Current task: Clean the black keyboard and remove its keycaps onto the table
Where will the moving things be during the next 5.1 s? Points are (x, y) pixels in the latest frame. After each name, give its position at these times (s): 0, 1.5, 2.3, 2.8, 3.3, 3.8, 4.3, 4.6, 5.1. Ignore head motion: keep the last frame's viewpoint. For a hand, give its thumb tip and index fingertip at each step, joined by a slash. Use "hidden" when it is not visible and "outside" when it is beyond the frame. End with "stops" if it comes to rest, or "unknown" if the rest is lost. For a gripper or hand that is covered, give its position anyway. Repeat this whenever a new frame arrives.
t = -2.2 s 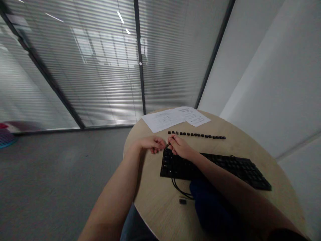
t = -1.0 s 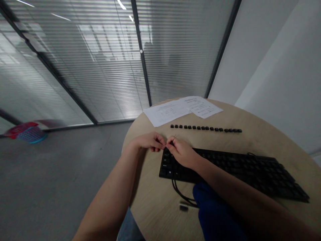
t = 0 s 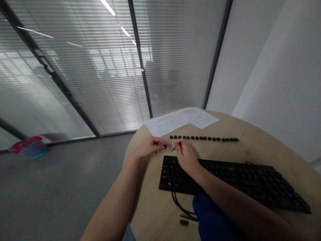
keycap puller: (176, 147) (177, 155) (175, 155) (174, 160) (177, 156) (179, 152) stops
black keycap: (165, 147) hidden (162, 140) (162, 140) (162, 140) (162, 140) (162, 140) hidden hidden
black keycap: hidden hidden hidden hidden hidden (171, 155) (174, 153) (168, 145) (168, 140)
left hand: (166, 148)/(167, 146) (170, 148)/(171, 149) (170, 159)/(170, 160) (169, 159)/(170, 160) (170, 158)/(170, 159) (170, 154)/(170, 154) (173, 156)/(174, 153) (168, 149)/(169, 146) (167, 139)/(170, 136)
right hand: (175, 144)/(174, 147) (175, 152)/(175, 155) (172, 158)/(172, 161) (170, 161)/(170, 162) (173, 157)/(173, 160) (178, 149)/(178, 153) (179, 147)/(178, 151) (181, 145)/(180, 149) (181, 146)/(179, 149)

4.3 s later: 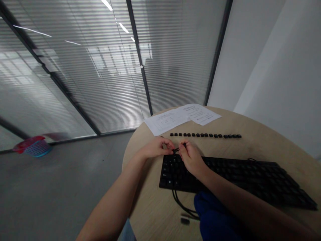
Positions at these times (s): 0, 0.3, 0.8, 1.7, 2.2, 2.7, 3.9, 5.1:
black keycap: (174, 151) (168, 143) (168, 138) stops
left hand: (173, 154)/(175, 151) (167, 146)/(169, 144) (167, 137)/(170, 134) (164, 141)/(165, 137) (163, 140)/(164, 136) (165, 140)/(168, 136) (163, 140)/(167, 136) (170, 159)/(173, 155)

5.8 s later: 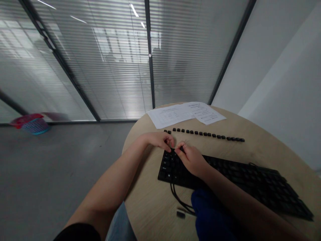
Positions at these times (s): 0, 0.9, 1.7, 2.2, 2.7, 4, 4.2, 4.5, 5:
keycap puller: (181, 149) (184, 141) (183, 143) (183, 143) (186, 139) (186, 152) (188, 151) (190, 147) (193, 143)
black keycap: (173, 150) (177, 143) (172, 133) (173, 133) hidden (174, 132) stops
black keycap: hidden hidden hidden hidden hidden hidden (182, 152) (183, 149) (186, 143)
left hand: (170, 154)/(172, 149) (175, 145)/(177, 143) (171, 134)/(174, 133) (171, 134)/(174, 131) (175, 133)/(177, 134) (179, 150)/(179, 150) (179, 151)/(179, 150) (179, 148)/(179, 149) (185, 146)/(187, 145)
right hand: (176, 151)/(176, 153) (184, 139)/(182, 141) (184, 139)/(182, 143) (184, 139)/(182, 143) (189, 133)/(188, 138) (181, 155)/(182, 157) (183, 153)/(184, 156) (193, 143)/(192, 148) (195, 142)/(193, 145)

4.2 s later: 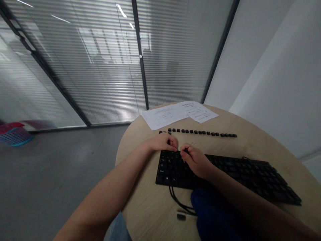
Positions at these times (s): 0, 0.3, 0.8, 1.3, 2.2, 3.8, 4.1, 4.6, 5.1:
keycap puller: (185, 151) (186, 147) (189, 143) (189, 142) (188, 143) (189, 153) (192, 150) (190, 151) (188, 156)
black keycap: (179, 153) (179, 149) (181, 143) (175, 129) (173, 134) hidden hidden (174, 134) (174, 134)
left hand: (175, 151)/(175, 150) (176, 149)/(175, 150) (181, 146)/(183, 146) (172, 131)/(172, 129) (173, 137)/(173, 136) (178, 147)/(175, 148) (181, 150)/(180, 151) (180, 151)/(179, 154) (178, 153)/(179, 154)
right hand: (180, 153)/(181, 157) (189, 143)/(188, 148) (191, 141)/(189, 145) (192, 138)/(189, 143) (190, 141)/(189, 146) (189, 147)/(189, 149) (192, 144)/(193, 153) (188, 148)/(188, 154) (184, 157)/(184, 159)

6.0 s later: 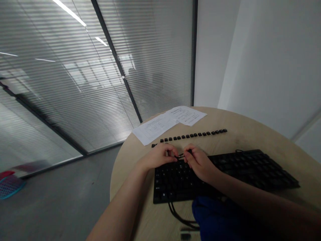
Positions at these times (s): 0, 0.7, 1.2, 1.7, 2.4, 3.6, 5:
keycap puller: (184, 155) (184, 153) (185, 154) (184, 155) (187, 157) (189, 155) (202, 129)
black keycap: (177, 157) (169, 142) (170, 144) stops
black keycap: hidden hidden hidden hidden (184, 162) (184, 159) (176, 141)
left hand: (177, 161)/(177, 159) (170, 144)/(170, 142) (171, 146)/(170, 145) (170, 146)/(170, 145) (183, 156)/(182, 159) (182, 154)/(182, 158) (175, 143)/(176, 142)
right hand: (185, 152)/(184, 156) (183, 152)/(183, 155) (182, 152)/(182, 156) (183, 153)/(183, 157) (185, 151)/(186, 158) (190, 149)/(190, 154) (203, 122)/(201, 127)

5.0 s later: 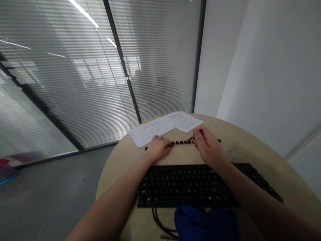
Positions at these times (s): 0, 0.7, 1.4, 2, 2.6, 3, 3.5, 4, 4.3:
keycap puller: (192, 138) (192, 137) (183, 164) (183, 166) (185, 165) (187, 160) (192, 155) (203, 145) (202, 146)
black keycap: hidden hidden hidden (180, 171) (180, 167) (180, 164) (184, 158) (169, 135) (175, 145)
left hand: (169, 148)/(170, 147) (168, 149)/(168, 148) (180, 157)/(178, 162) (181, 160)/(179, 164) (180, 160)/(178, 165) (180, 157)/(179, 161) (184, 161)/(186, 161) (167, 137)/(168, 136) (172, 147)/(173, 147)
right hand: (194, 130)/(192, 135) (196, 130)/(196, 135) (178, 156)/(182, 164) (180, 159)/(182, 166) (179, 170)/(181, 172) (188, 154)/(190, 159) (192, 154)/(191, 157) (200, 143)/(201, 147) (198, 145)/(199, 148)

